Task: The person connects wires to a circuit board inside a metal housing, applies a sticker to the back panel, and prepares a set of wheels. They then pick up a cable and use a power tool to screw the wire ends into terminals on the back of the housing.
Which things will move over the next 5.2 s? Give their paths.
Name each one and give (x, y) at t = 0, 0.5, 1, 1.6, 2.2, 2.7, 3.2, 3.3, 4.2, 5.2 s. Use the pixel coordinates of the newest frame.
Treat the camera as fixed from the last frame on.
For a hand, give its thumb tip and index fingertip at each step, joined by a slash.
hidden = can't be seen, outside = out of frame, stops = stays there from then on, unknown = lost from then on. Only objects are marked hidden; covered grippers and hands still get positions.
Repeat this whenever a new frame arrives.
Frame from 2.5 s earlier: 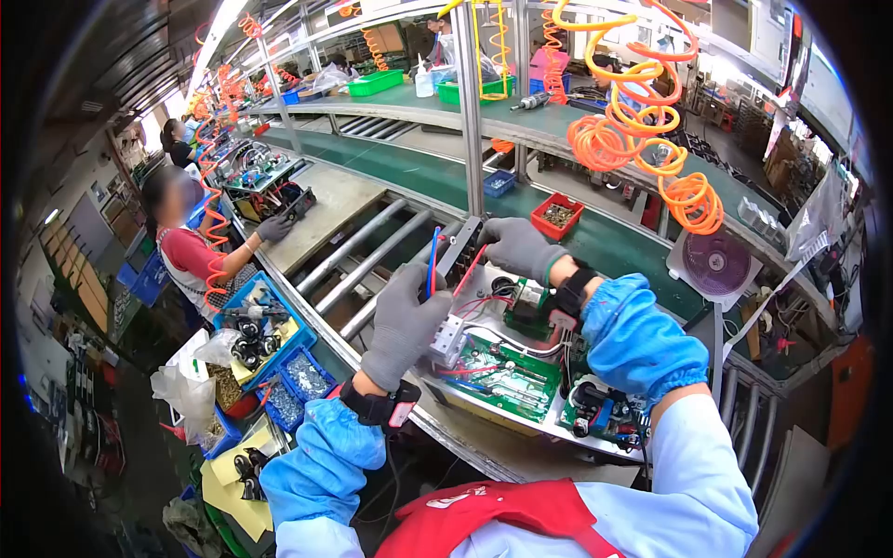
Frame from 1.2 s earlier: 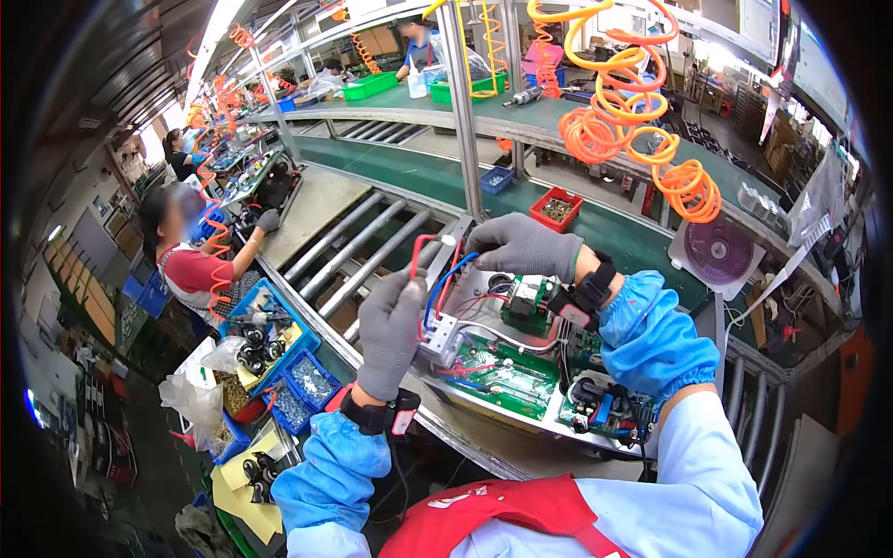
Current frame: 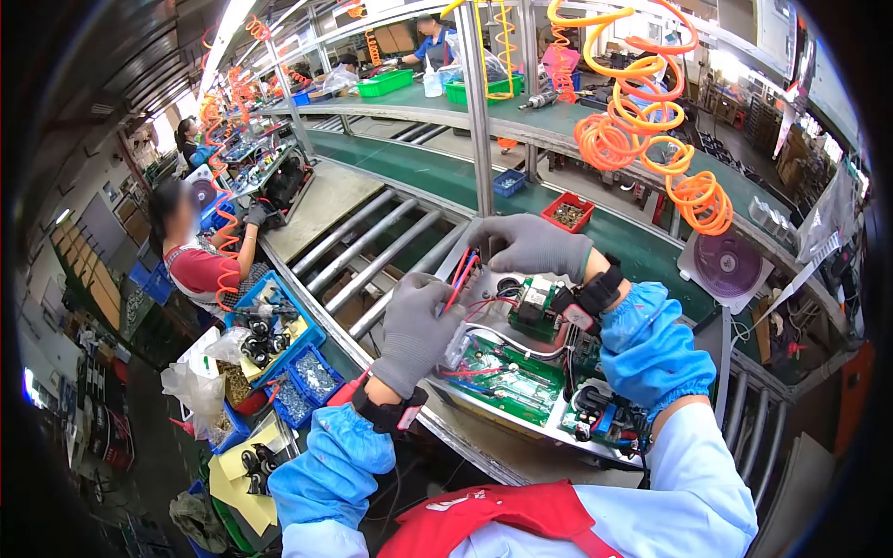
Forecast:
blue wire: (462, 278) (461, 282) (452, 283) (466, 282) (465, 280) (474, 275) (495, 284) (495, 283) (441, 284) (454, 282)
left hand: (460, 311)/(451, 298) (452, 308)/(441, 287) (450, 308)/(439, 295) (450, 309)/(438, 288) (452, 308)/(438, 290) (451, 309)/(439, 291) (454, 311)/(442, 293) (455, 311)/(443, 292) (449, 308)/(437, 294) (324, 380)/(323, 378)
right hand: (491, 259)/(484, 249) (478, 274)/(472, 260) (476, 274)/(472, 261) (476, 256)/(474, 263) (484, 251)/(477, 239) (484, 250)/(479, 239) (479, 249)/(476, 247) stops

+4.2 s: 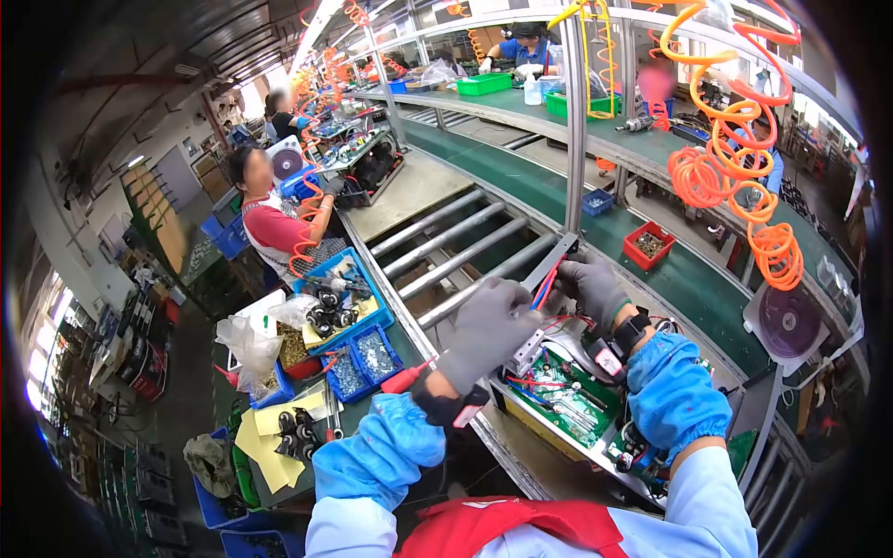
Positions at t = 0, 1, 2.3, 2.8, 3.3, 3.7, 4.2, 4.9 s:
left hand: (534, 316)/(523, 300) (384, 362)/(383, 359) (471, 299)/(478, 295) (482, 304)/(481, 294) (477, 306)/(481, 300) (484, 304)/(486, 300) (470, 287)/(477, 280) (474, 295)/(480, 289)
right hand: (560, 264)/(561, 260) (564, 263)/(559, 260) (505, 319)/(509, 314) (506, 312)/(506, 317) (569, 264)/(565, 269) (568, 266)/(565, 269) (550, 262)/(550, 260) (574, 259)/(568, 270)

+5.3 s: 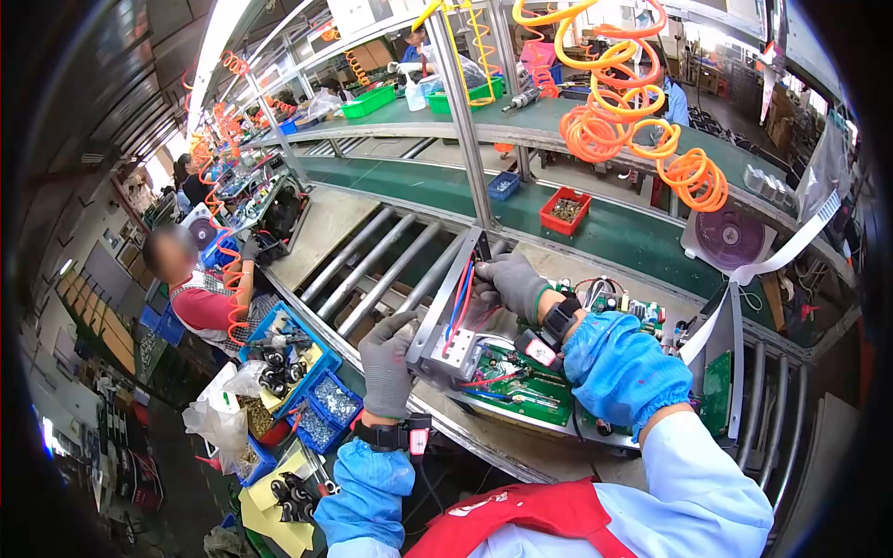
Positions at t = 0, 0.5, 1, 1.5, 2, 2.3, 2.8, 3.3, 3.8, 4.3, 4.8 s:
left hand: (411, 325)/(416, 315) (412, 326)/(418, 316) (414, 305)/(413, 290) (404, 314)/(412, 302) (389, 300)/(401, 290) (403, 317)/(406, 312) (414, 323)/(418, 318) (412, 329)/(421, 320) (376, 387)/(378, 381) (318, 428)/(312, 425) (316, 423)/(318, 423)
right hand: (477, 265)/(472, 272) (473, 265)/(469, 273) (422, 298)/(416, 301) (420, 311)/(419, 316) (440, 285)/(441, 288) (480, 280)/(480, 278) (471, 275)/(467, 282) (471, 277)/(468, 285) (471, 274)/(466, 281) (464, 282)/(456, 279) (464, 276)/(457, 282)

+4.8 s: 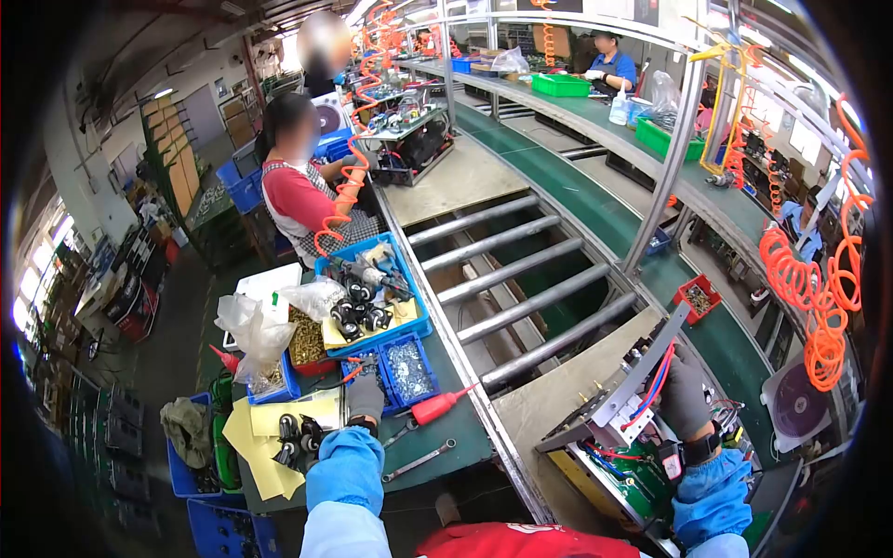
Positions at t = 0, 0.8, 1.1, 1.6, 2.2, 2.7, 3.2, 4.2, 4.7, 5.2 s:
left hand: (372, 384)/(373, 384) (355, 375)/(359, 369) (353, 377)/(361, 370) (519, 352)/(530, 345) (703, 400)/(699, 366) (607, 364)/(614, 352) (614, 356)/(622, 349) (615, 361)/(622, 351) (624, 363)/(628, 355) (625, 363)/(629, 354)
right hand: (666, 352)/(652, 350) (665, 351)/(654, 348) (668, 351)/(656, 347) (715, 331)/(705, 332) (714, 390)/(694, 408) (671, 350)/(664, 351) (666, 352)/(654, 355) (670, 350)/(659, 347) stops

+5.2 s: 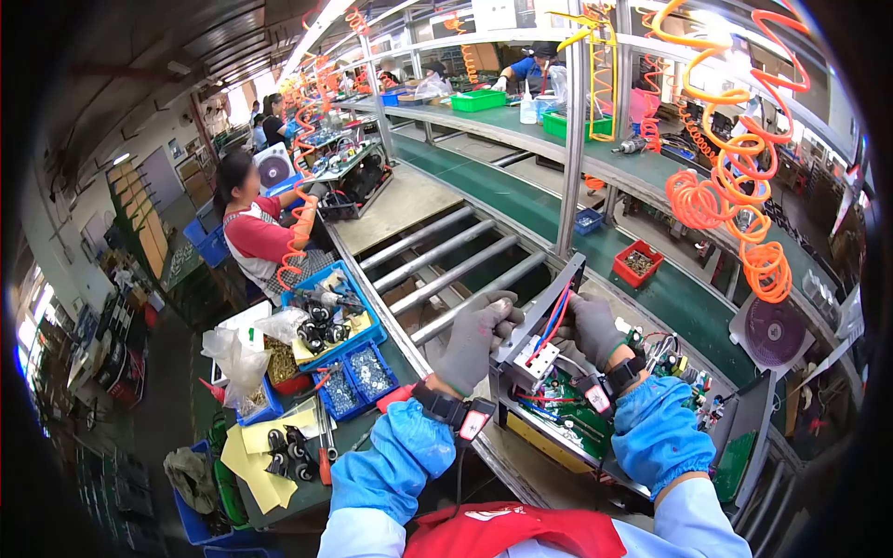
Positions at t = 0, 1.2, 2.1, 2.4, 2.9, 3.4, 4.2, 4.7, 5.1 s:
left hand: (505, 304)/(514, 298) (506, 307)/(514, 301) (512, 300)/(519, 295) (546, 296)/(552, 286) (502, 301)/(507, 292) (508, 292)/(521, 306) (506, 295)/(514, 292) (507, 294)/(516, 291) (501, 297)/(509, 296)
right hand: (568, 291)/(558, 297) (567, 295)/(559, 299) (586, 282)/(576, 292) (566, 298)/(552, 312) (577, 294)/(574, 299) (571, 290)/(568, 293) (575, 286)/(575, 292) stops

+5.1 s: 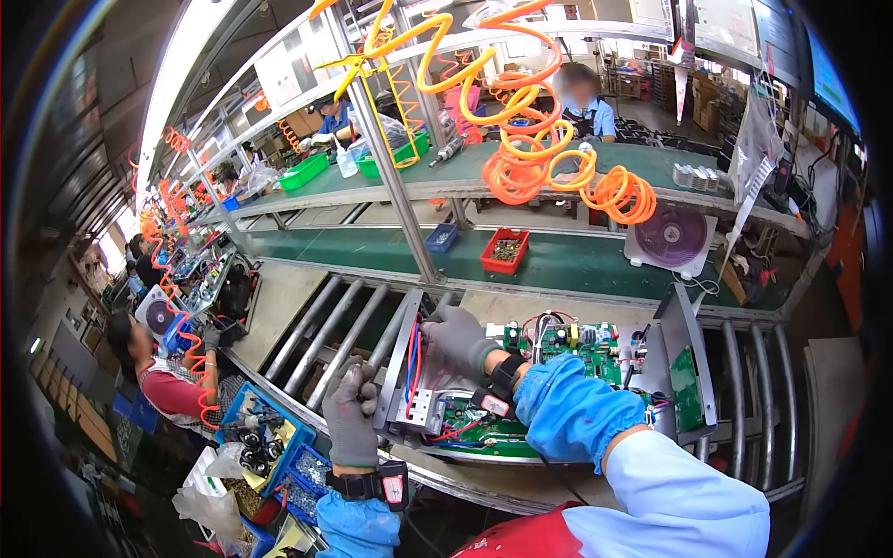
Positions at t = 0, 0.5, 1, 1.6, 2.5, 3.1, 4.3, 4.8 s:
silver pneumatic screwdriver: hidden hidden hidden hidden hidden hidden (529, 218) (448, 344)
left hand: (352, 370)/(361, 365) (366, 362)/(366, 354) (357, 372)/(362, 365) (372, 380)/(378, 372) (269, 509)/(286, 506) (374, 406)/(369, 385) (389, 396)/(379, 382) (410, 356)/(396, 324)
right hand: (425, 320)/(431, 324) (387, 348)/(383, 347) (428, 305)/(434, 309) (428, 315)/(431, 319) (429, 310)/(427, 316) (448, 293)/(456, 291) (551, 233)/(544, 210) (505, 364)/(463, 314)

